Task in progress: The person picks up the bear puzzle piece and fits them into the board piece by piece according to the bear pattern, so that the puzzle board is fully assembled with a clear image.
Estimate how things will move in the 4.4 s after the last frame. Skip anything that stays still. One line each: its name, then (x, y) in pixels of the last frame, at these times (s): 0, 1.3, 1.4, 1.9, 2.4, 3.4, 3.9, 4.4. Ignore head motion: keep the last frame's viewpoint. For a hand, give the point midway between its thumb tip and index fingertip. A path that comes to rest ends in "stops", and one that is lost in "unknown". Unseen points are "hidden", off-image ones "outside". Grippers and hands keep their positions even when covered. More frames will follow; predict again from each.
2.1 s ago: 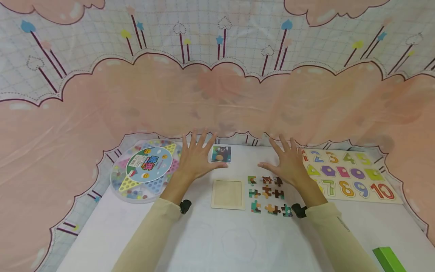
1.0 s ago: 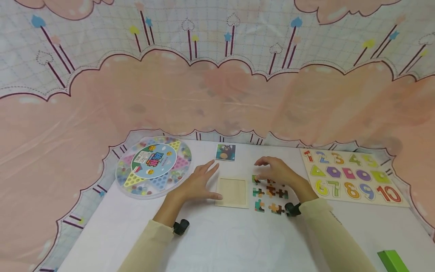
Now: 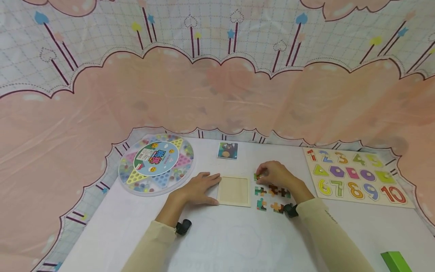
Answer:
light green corner puzzle piece: (258, 178) (241, 180) (238, 180) (229, 182) stops
right hand: (251, 179) (238, 180) (235, 180) (226, 182) (223, 182) (224, 181) (235, 173) (259, 168)

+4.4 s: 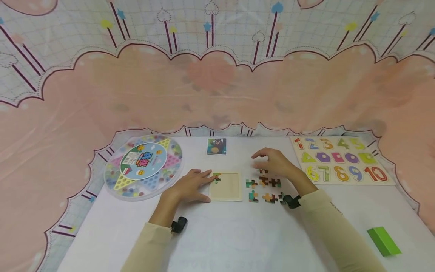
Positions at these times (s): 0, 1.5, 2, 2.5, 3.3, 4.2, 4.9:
brown bear face puzzle piece: (264, 172) (262, 169) (261, 162) (250, 167) (230, 173) (224, 177) (224, 177)
right hand: (248, 162) (258, 169) (257, 163) (245, 168) (225, 173) (220, 177) (221, 178)

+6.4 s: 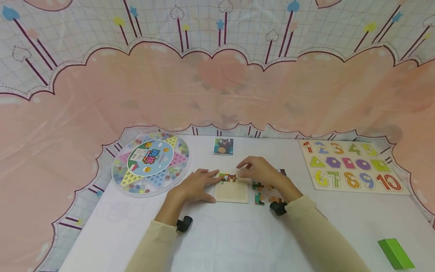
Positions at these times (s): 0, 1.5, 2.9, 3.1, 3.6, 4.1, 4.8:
dark brown corner puzzle piece: (282, 172) (282, 172) (282, 172) (281, 171) (265, 170) (248, 173) (240, 176)
right hand: (233, 172) (276, 172) (275, 174) (274, 173) (259, 171) (242, 174) (234, 178)

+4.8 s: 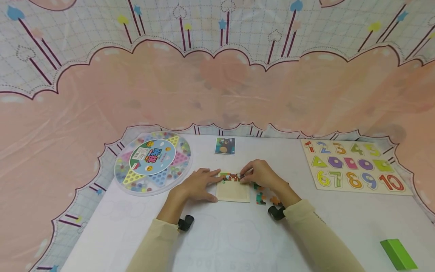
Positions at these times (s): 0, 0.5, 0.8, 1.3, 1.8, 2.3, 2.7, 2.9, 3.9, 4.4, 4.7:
right hand: (236, 178) (235, 180) (235, 180) (235, 181) (235, 180) (243, 172) (257, 168) (257, 172) (255, 186) stops

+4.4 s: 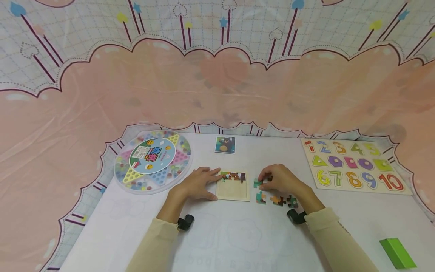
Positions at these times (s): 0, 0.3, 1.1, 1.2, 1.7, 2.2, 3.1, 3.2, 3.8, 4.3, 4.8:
teal green edge puzzle piece: (258, 183) (258, 183) (246, 182) (244, 182) (229, 183) (223, 183) stops
right hand: (255, 185) (255, 186) (244, 184) (241, 185) (226, 184) (220, 184) (220, 186) (220, 185) (220, 184) (238, 177) (268, 176)

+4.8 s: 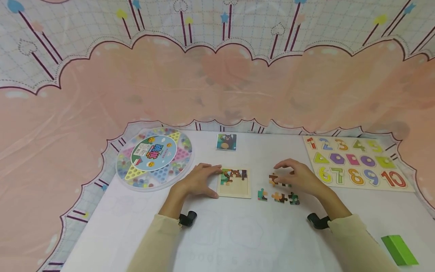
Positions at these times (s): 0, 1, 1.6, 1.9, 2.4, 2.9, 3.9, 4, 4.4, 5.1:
orange and brown bear belly puzzle piece: (273, 179) (274, 180) (273, 179) (272, 175) (262, 175) (246, 177) (232, 180) stops
right hand: (269, 174) (266, 180) (266, 180) (266, 175) (257, 175) (240, 176) (227, 181) stops

